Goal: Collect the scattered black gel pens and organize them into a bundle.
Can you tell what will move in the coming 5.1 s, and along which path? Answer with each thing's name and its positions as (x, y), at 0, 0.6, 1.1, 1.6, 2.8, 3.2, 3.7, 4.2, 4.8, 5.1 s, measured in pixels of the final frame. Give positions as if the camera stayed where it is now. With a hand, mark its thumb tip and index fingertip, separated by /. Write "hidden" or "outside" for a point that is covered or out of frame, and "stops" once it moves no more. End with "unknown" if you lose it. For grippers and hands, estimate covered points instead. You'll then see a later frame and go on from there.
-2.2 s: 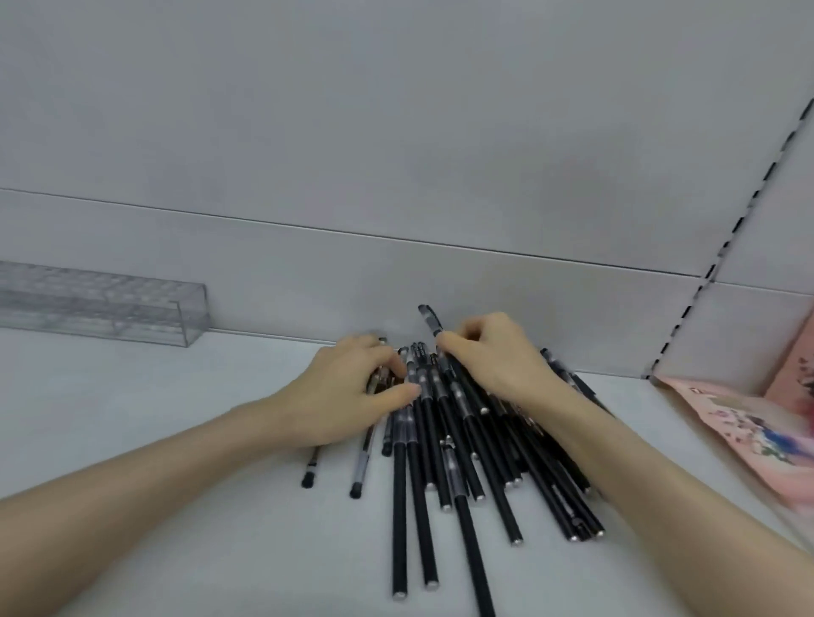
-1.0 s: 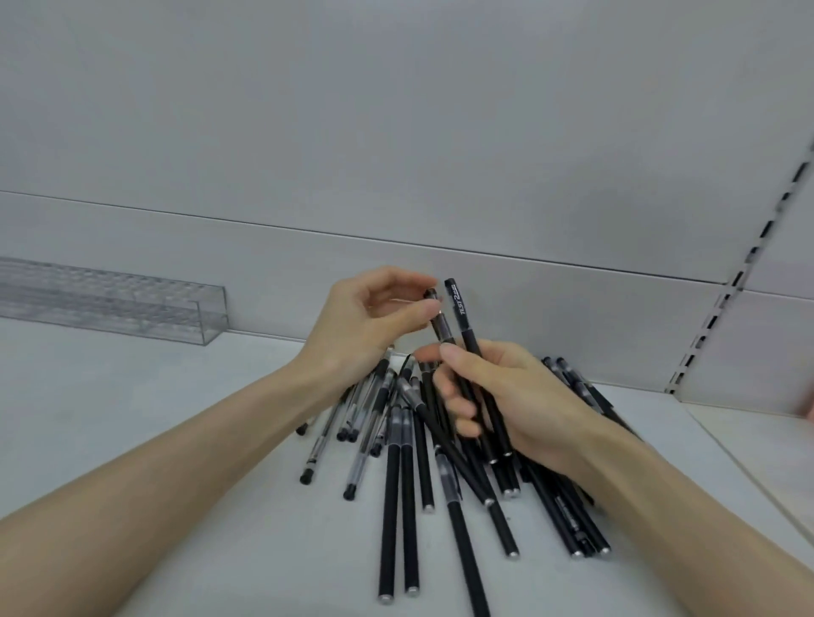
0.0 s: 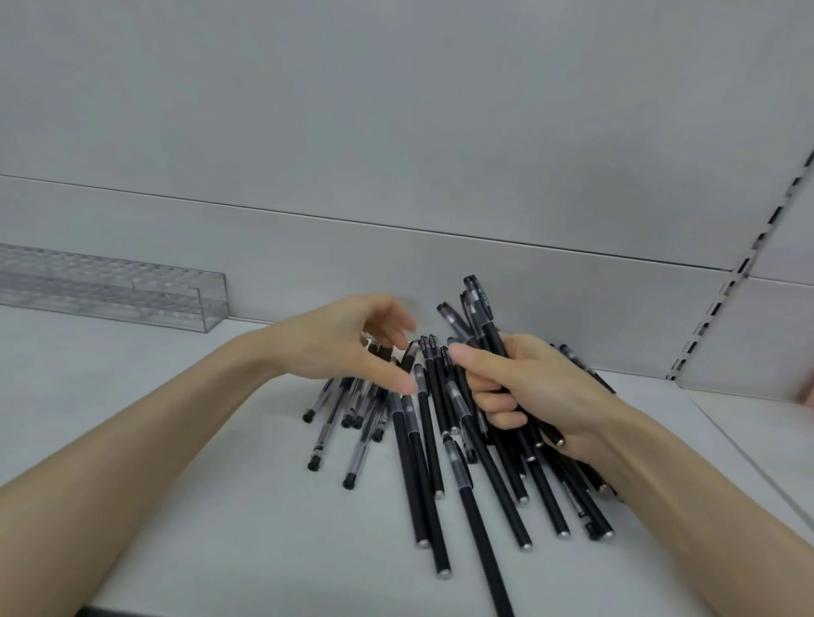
bundle of black gel pens: (502, 363) (500, 363) (488, 362) (485, 356) (511, 348) (509, 351) (504, 351) (502, 347) (549, 404) (535, 426)
black gel pen: (478, 528) (478, 528) (478, 528) (478, 528) (478, 528) (478, 528) (478, 528) (478, 528) outside (537, 594)
left hand: (420, 392)/(422, 333) (416, 434)/(421, 417) (408, 330)/(419, 321) (454, 302)/(453, 267) (429, 381)/(429, 338) (433, 394)/(421, 356) (422, 391)/(410, 346) (457, 287)/(433, 253) (446, 530)/(459, 477) (419, 481)/(424, 468)
right hand: (447, 346)/(470, 356) (443, 347)/(469, 376) (446, 322)/(414, 346) (439, 343)/(425, 352) (462, 324)/(470, 339) (460, 325)/(464, 344) (456, 325)/(455, 341) (454, 313)/(431, 309) (481, 355)/(518, 397) (468, 387)/(455, 421)

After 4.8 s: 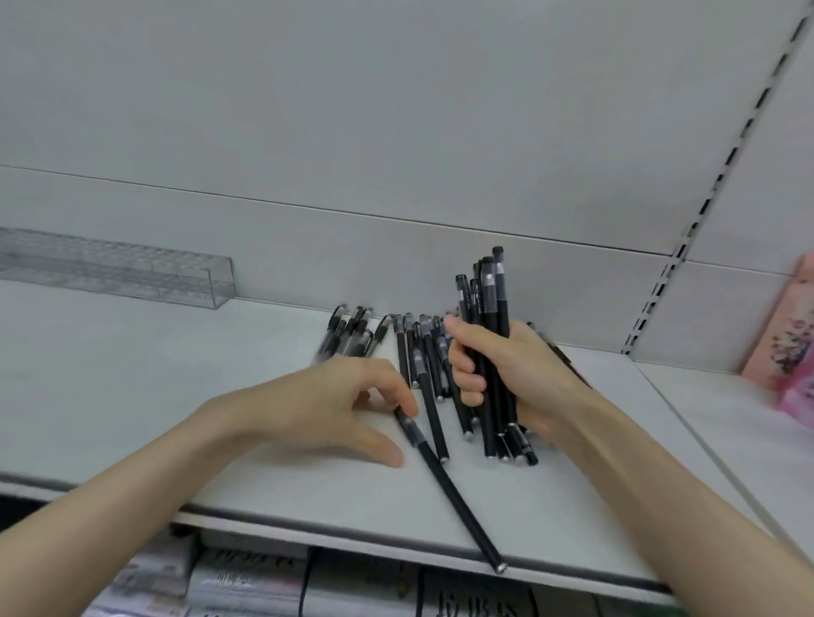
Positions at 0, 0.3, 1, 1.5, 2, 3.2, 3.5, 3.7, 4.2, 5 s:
bundle of black gel pens: (492, 356) (486, 379) (483, 313) (462, 316) (459, 317) (475, 308) (476, 312) (474, 308) (473, 295) (375, 333)
black gel pen: (449, 489) (457, 470) hidden hidden hidden hidden hidden hidden hidden hidden
left hand: (409, 455)/(422, 418) (389, 418)/(393, 409) (434, 347)/(416, 312) (415, 358)/(413, 324) (412, 283)/(411, 255) (411, 368)/(388, 346) (399, 354)/(386, 347) (406, 307)/(402, 306) (442, 323)/(440, 319) (427, 309)/(433, 250)
right hand: (440, 318)/(468, 350) (428, 343)/(419, 371) (442, 294)/(459, 305) (427, 303)/(438, 326) (423, 300)/(416, 307) (441, 300)/(444, 304) (438, 302)/(438, 298) (437, 298)/(439, 296) (448, 276)/(430, 290) (336, 348)/(342, 341)

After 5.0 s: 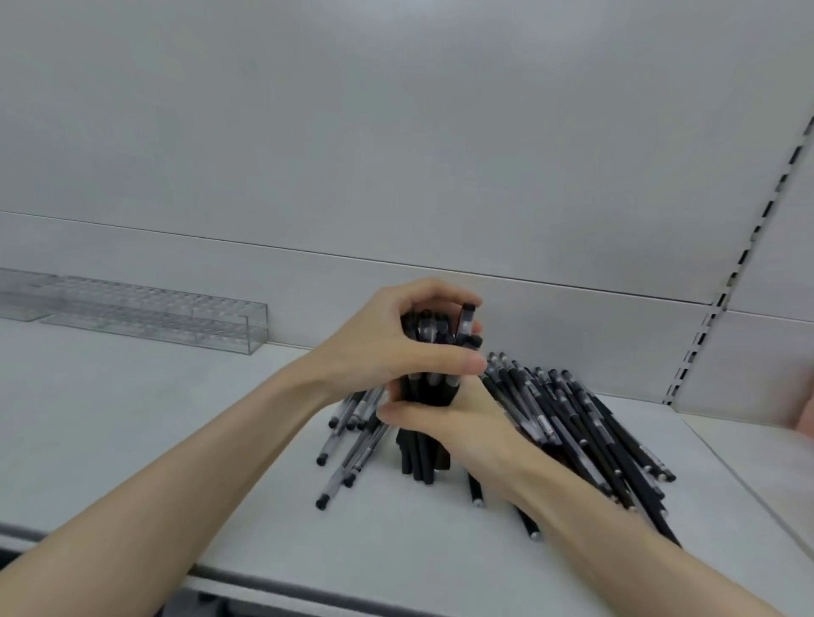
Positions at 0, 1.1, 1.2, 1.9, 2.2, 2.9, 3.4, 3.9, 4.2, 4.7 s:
bundle of black gel pens: (430, 392) outside outside outside outside outside outside outside outside hidden
left hand: (476, 365)/(480, 304) outside outside outside outside outside outside outside outside (42, 263)/(67, 270)
right hand: (381, 402)/(388, 395) outside outside outside outside outside outside outside outside (127, 263)/(145, 277)

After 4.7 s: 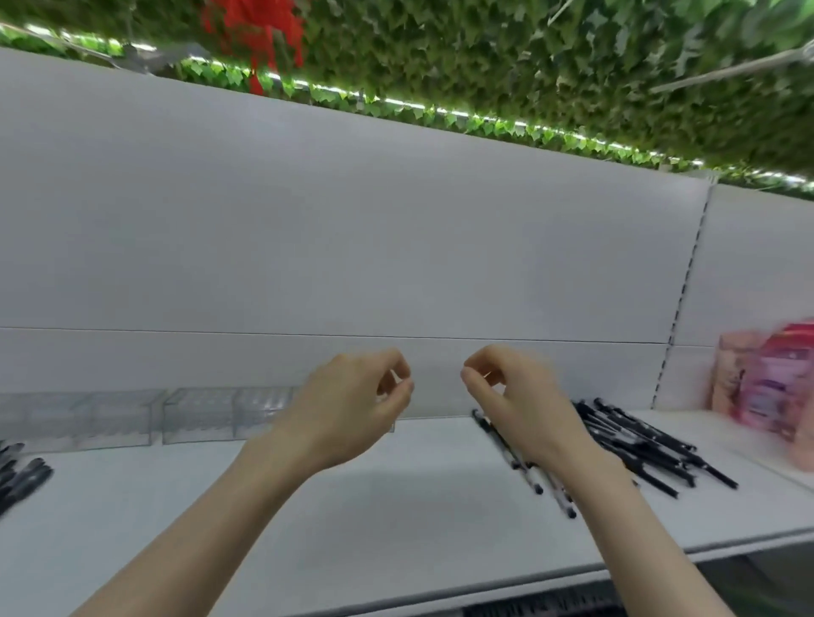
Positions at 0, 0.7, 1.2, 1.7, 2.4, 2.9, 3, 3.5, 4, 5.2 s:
bundle of black gel pens: hidden hidden hidden hidden hidden hidden hidden (598, 415) (614, 412) (624, 411)
left hand: (413, 374)/(412, 377) (566, 396)/(559, 400) (601, 418)/(558, 404) (589, 437)/(556, 420) (582, 441)/(547, 426) (594, 445)/(547, 417) (590, 444)/(555, 425) (587, 387)/(571, 374) (590, 444)/(551, 443) (591, 439)/(557, 438)
right hand: (464, 366)/(461, 374) (581, 388)/(576, 392) (595, 410)/(589, 405) (588, 410)/(566, 396) (580, 415)/(561, 394) (584, 423)/(560, 405) (585, 423)/(561, 405) (606, 402)/(580, 398) (592, 406)/(591, 408) (599, 388)/(589, 401)

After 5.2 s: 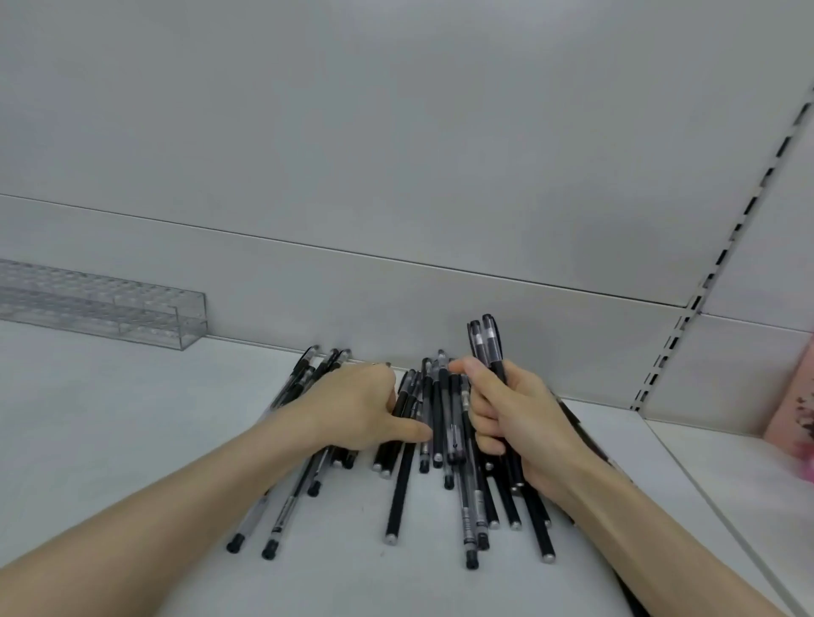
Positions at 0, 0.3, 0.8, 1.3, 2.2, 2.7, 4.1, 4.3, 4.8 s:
bundle of black gel pens: (499, 401) (488, 405) (489, 382) (526, 373) (565, 346) (544, 373) (524, 390) (544, 385) (524, 401)
clear-barrel gel pen: (466, 502) (466, 502) (466, 502) (466, 502) (466, 502) (392, 486) (412, 500) stops
left hand: (434, 430)/(387, 415) (414, 407)/(371, 404) (473, 361)/(483, 381) (489, 364)/(496, 404) (474, 410)/(468, 399) (425, 429)/(445, 391) (504, 386)/(500, 403) (470, 451)/(465, 399) (466, 369)/(465, 365)
right hand: (465, 355)/(449, 372) (453, 362)/(439, 380) (474, 333)/(437, 349) (539, 297)/(504, 341) (537, 308)/(536, 320) (513, 329)/(508, 349) (489, 338)/(483, 363) (519, 333)/(505, 368) (481, 352)/(475, 375)

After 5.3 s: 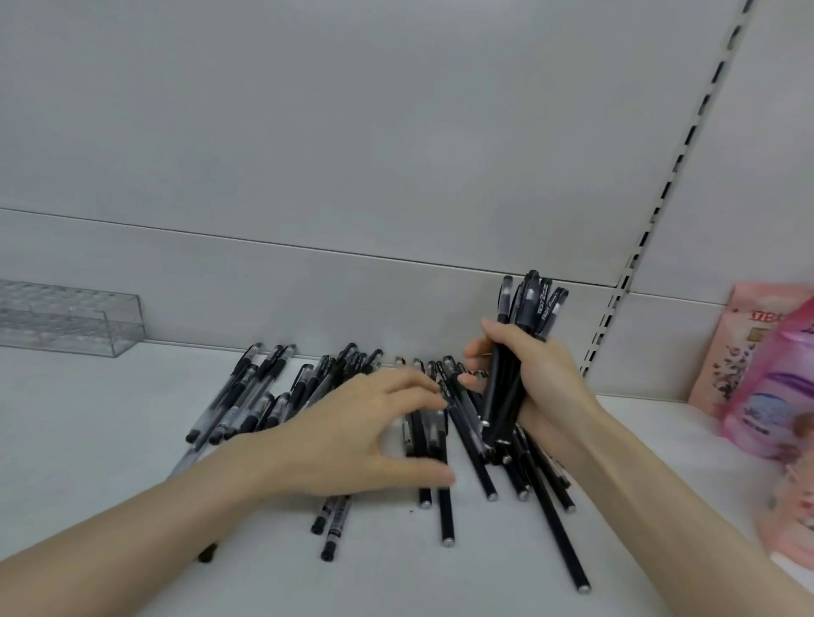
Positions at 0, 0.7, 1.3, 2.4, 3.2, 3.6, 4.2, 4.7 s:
bundle of black gel pens: (515, 363) (498, 390) (519, 390) (523, 393) (584, 382) (612, 396) (519, 378) (526, 379)
left hand: (463, 463)/(468, 398) (421, 426)/(423, 403) (466, 527)/(470, 426) (465, 503)/(456, 455) (483, 432)/(480, 433) (556, 447)/(552, 416) (449, 409)/(450, 393) (469, 413)/(495, 390)
right hand: (478, 319)/(471, 341) (456, 342)/(468, 375) (478, 339)/(475, 358) (479, 356)/(476, 351) (533, 351)/(539, 351) (557, 369)/(583, 378) (473, 349)/(480, 353) (483, 346)/(475, 353)

